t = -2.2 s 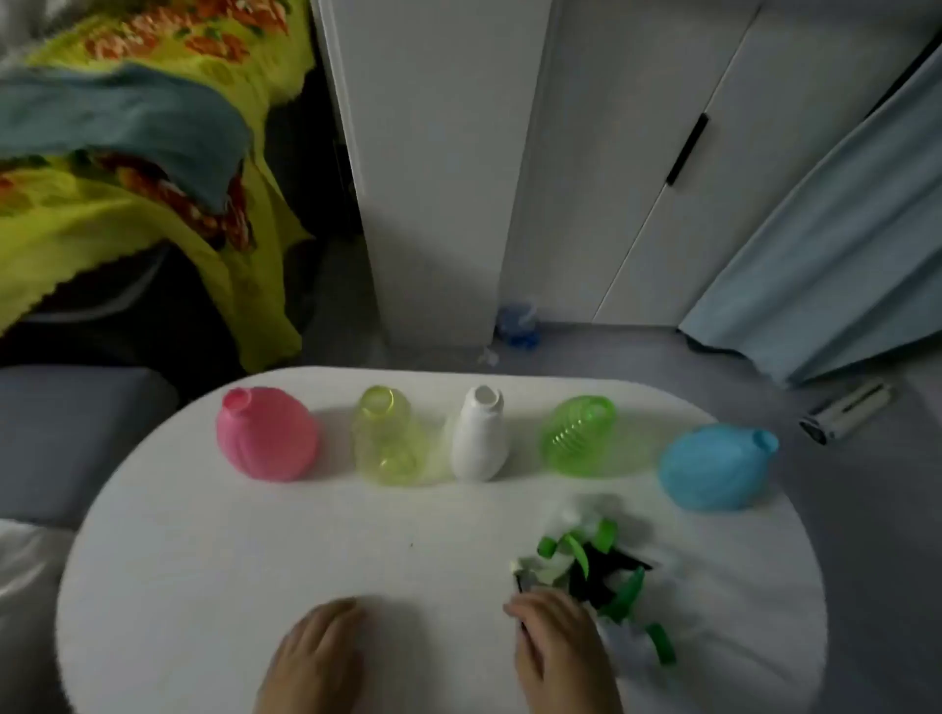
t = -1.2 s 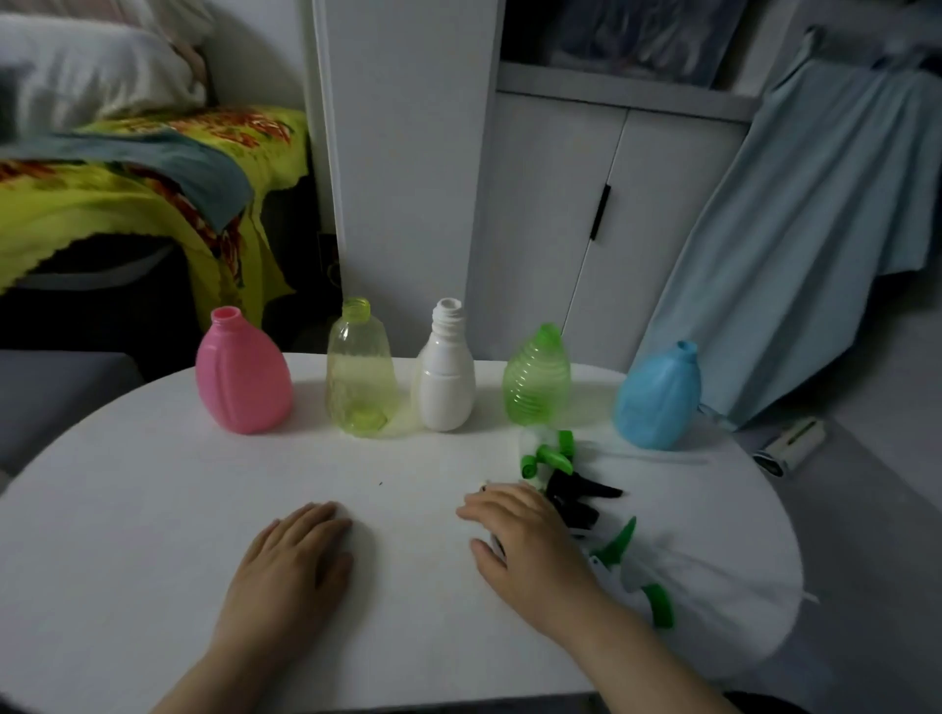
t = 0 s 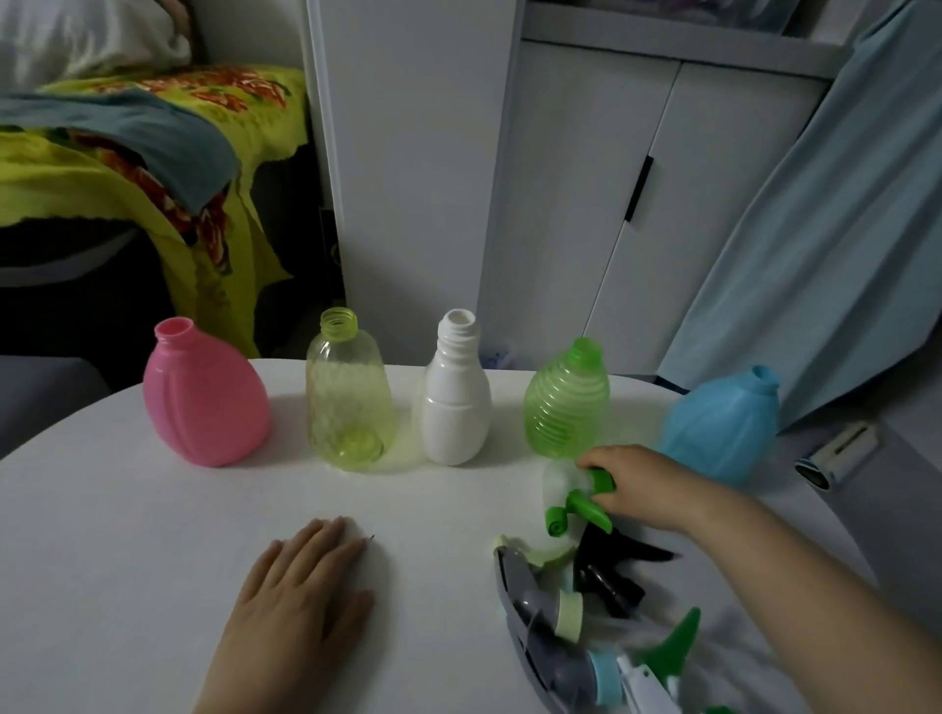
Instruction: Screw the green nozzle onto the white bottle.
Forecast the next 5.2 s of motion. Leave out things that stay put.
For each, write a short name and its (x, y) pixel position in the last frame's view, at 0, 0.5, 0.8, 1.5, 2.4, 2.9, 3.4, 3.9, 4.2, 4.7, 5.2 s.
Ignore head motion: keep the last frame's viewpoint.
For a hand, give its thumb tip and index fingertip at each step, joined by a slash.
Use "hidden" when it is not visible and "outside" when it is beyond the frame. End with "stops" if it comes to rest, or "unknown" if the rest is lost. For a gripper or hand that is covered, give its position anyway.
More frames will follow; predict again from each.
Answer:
clear spray nozzle with green trigger: (570, 489) (608, 468) (689, 383) (723, 84) (517, 237) (459, 313) (435, 317) (437, 313) (441, 316) (444, 316) (458, 317)
white bottle: (455, 399) (455, 399) (455, 399) (469, 399) (455, 458) (452, 458) (456, 463) (456, 462) (456, 462) (465, 462) (466, 463)
left hand: (372, 556)/(364, 577) (363, 606)/(367, 525) (380, 576)/(386, 534) (497, 395)/(442, 324) (473, 434)/(444, 396) (473, 437)/(444, 399) (475, 438)/(439, 401) (475, 439)/(439, 402) (473, 439)/(438, 402) (488, 436)/(453, 379) (479, 451)/(456, 385)
right hand: (577, 489)/(566, 447) (620, 484)/(606, 435) (681, 426)/(662, 384) (662, 159)/(711, 84) (487, 298)/(513, 231) (455, 374)/(461, 332) (442, 379)/(429, 321) (445, 380)/(454, 327) (447, 380)/(446, 324) (434, 384)/(461, 323) (424, 370)/(472, 310)

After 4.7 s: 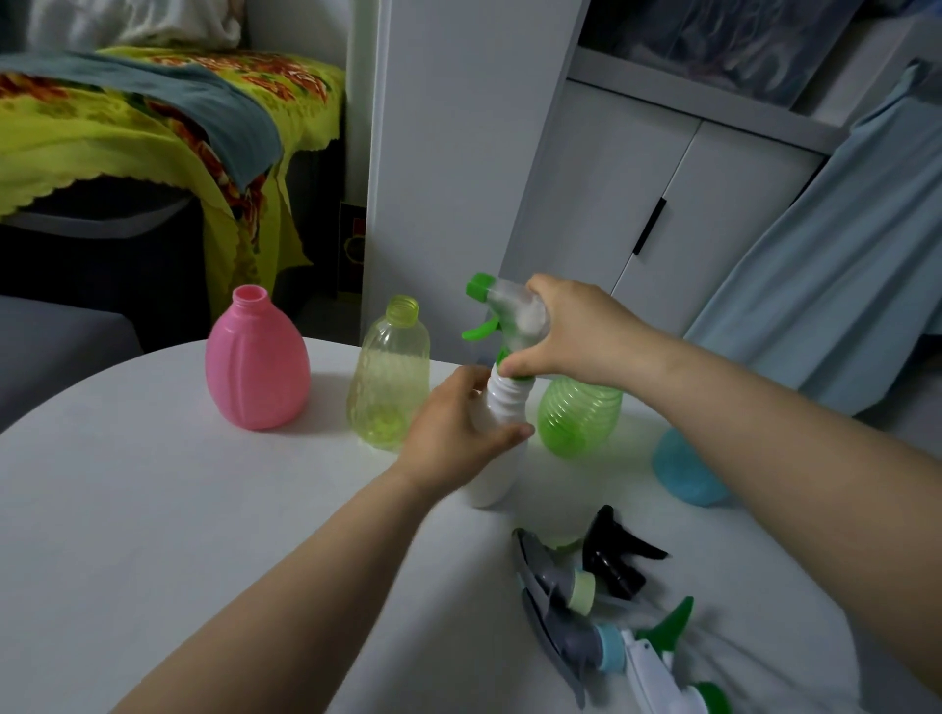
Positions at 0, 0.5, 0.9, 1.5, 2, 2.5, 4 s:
clear spray nozzle with green trigger: (511, 312) (523, 314) (526, 322) (520, 319) (535, 323) stops
left hand: (526, 423)/(496, 371) (515, 437)/(497, 377) (512, 441)/(498, 381) (511, 442)/(500, 382) (514, 442)/(496, 385) (506, 452)/(502, 389) (507, 455)/(500, 387)
right hand: (492, 371)/(521, 321) (486, 357)/(531, 311) (524, 387)/(525, 345) (495, 371)/(531, 348) (496, 373)/(502, 353) (482, 390)/(508, 363) (495, 367)/(539, 348)

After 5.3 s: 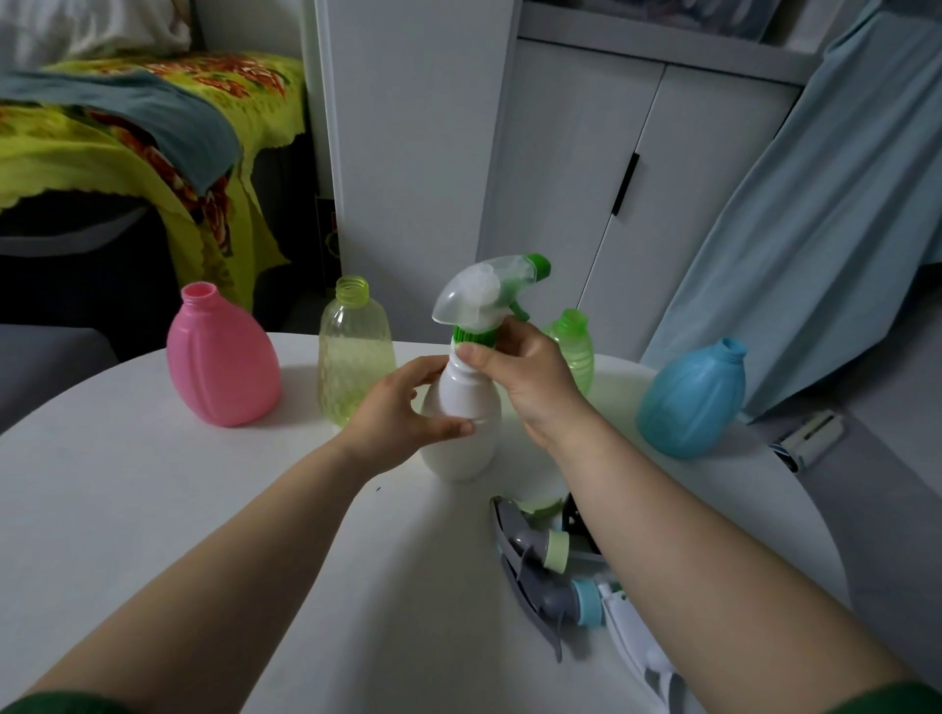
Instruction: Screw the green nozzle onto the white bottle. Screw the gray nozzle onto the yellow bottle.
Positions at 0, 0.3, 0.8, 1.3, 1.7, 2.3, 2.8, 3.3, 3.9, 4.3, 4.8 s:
clear spray nozzle with green trigger: (484, 293) (486, 293) (486, 294) (487, 293) (489, 295) (476, 297) (495, 293) (502, 266) (464, 254) stops
white bottle: (461, 421) (461, 420) (461, 422) (463, 419) (463, 420) (462, 420) (470, 420) (467, 381) (438, 370) (440, 370) (442, 384)
left hand: (474, 425)/(463, 358) (473, 426)/(462, 359) (473, 427)/(462, 360) (473, 426)/(462, 361) (474, 426)/(461, 361) (472, 441)/(463, 365) (492, 432)/(462, 361) (417, 490)/(409, 436) (420, 486)/(416, 439) stops
right hand: (451, 345)/(459, 328) (456, 343)/(454, 319) (459, 345)/(454, 318) (453, 337)/(458, 320) (456, 334)/(459, 323) (445, 351)/(447, 333) (457, 342)/(463, 326) (477, 315)/(484, 295) (452, 307)/(449, 285) (455, 307)/(460, 282) (538, 529)/(523, 477)

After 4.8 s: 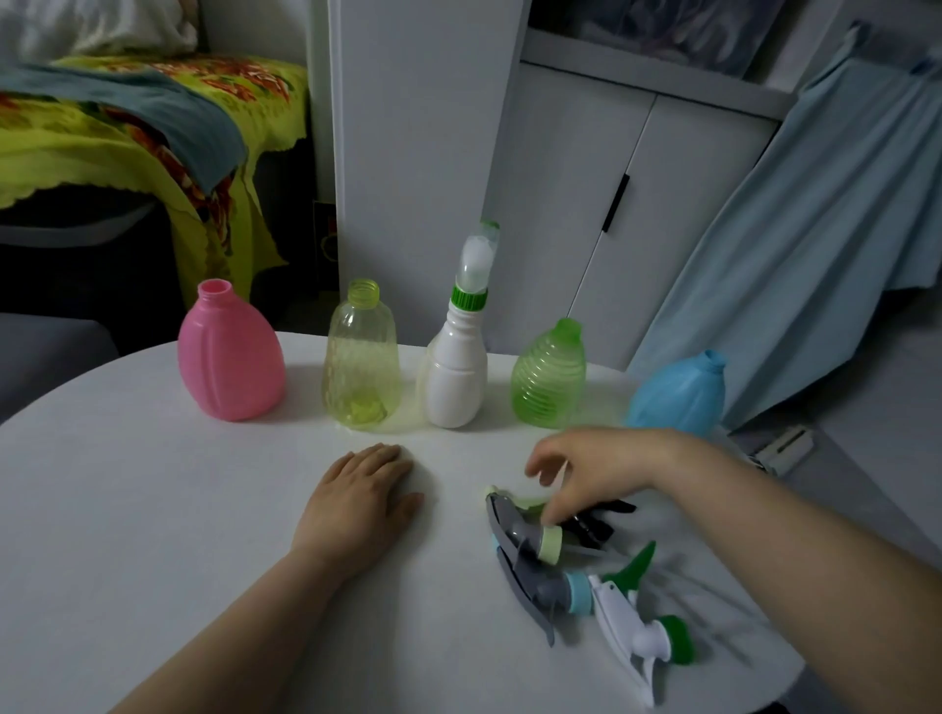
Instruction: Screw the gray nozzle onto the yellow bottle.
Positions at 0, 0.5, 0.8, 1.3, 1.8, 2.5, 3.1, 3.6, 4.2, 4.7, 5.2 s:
gray spray nozzle with pale yellow-green trigger: (518, 527) (516, 529) (546, 427) (645, 265) (673, 203) (710, 133) (514, 254) (412, 315) (407, 323) (407, 339) (408, 329)
translucent yellow bottle: (361, 359) (361, 359) (361, 359) (361, 359) (370, 357) (393, 465) (393, 463) (406, 466) stops
left hand: (423, 483)/(416, 442) (420, 487)/(413, 445) (409, 487)/(408, 454) (358, 364)/(300, 300) (394, 363)/(356, 299) (417, 493)/(381, 424) (414, 492)/(379, 423) (426, 487)/(389, 414) (428, 488)/(394, 412) (430, 484)/(393, 413) (426, 479)/(400, 393)
right hand: (534, 522)/(519, 475) (538, 555)/(537, 530) (551, 465)/(541, 451) (626, 300)/(633, 281) (643, 244)/(643, 230) (670, 191)/(675, 160) (492, 325)/(501, 284) (419, 388)/(398, 304) (412, 376)/(411, 359) (414, 401)/(392, 367) (404, 404)/(416, 371)

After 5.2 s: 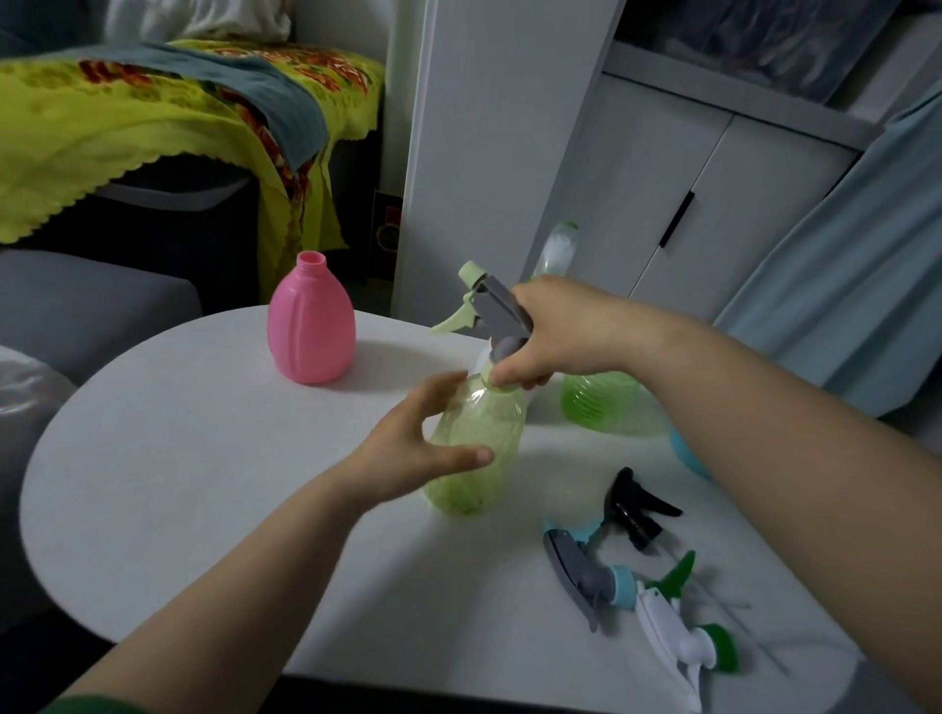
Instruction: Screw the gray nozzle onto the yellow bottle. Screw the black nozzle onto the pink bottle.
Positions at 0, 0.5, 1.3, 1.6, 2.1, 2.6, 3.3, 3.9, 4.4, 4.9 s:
gray spray nozzle with pale yellow-green trigger: (496, 314) (502, 310) (520, 321) (524, 319) (525, 324) (527, 326) (545, 285) (455, 225) (449, 226) (448, 228)
translucent yellow bottle: (475, 442) (484, 443) (485, 444) (483, 441) (481, 444) (481, 443) (495, 406) (429, 334) stops
left hand: (492, 456)/(471, 375) (512, 450)/(480, 367) (509, 455)/(487, 374) (507, 456)/(485, 379) (501, 454)/(485, 381) (506, 455)/(487, 377) (456, 410)/(445, 366) (393, 468)/(393, 422) stops
right hand: (485, 382)/(499, 353) (486, 371)/(509, 351) (539, 409)/(521, 348) (492, 376)/(528, 354) (498, 381)/(499, 350) (493, 377)/(491, 352) (500, 333)/(508, 319) (430, 256)/(439, 249) (423, 260)/(433, 249) (486, 276)/(478, 273)

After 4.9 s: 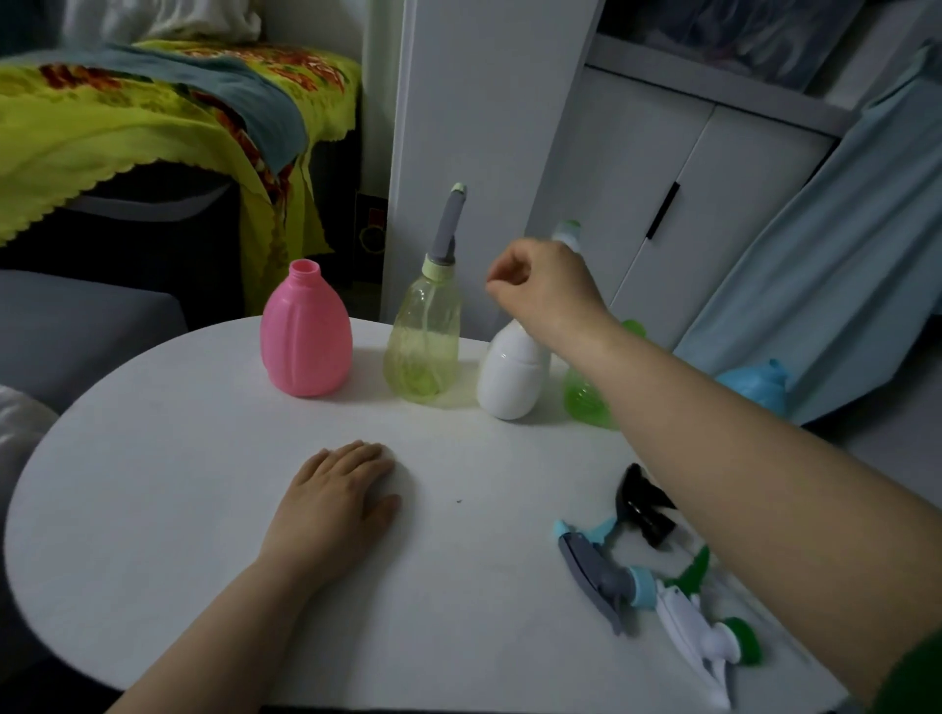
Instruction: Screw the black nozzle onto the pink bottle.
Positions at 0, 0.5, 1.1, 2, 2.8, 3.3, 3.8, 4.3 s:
black spray nozzle: (643, 504) (643, 504) (625, 478) (601, 465) (687, 338) (654, 319) (694, 286) (825, 244)
pink bottle: (306, 333) (306, 333) (306, 333) (306, 333) (306, 333) (316, 334) (374, 435) (495, 491)
left hand: (399, 483)/(398, 437) (451, 517)/(454, 471) (470, 532)/(467, 484) (470, 530)/(466, 484) (332, 343)/(292, 305) (350, 321)/(269, 262) (395, 447)/(360, 366) (521, 516)/(498, 422)
right hand: (491, 279)/(482, 276) (658, 470)/(659, 476) (614, 506)/(631, 466) (589, 483)/(598, 469) (637, 355)/(626, 362) (621, 372)/(610, 355) (658, 343)/(643, 316) (740, 324)/(729, 280)

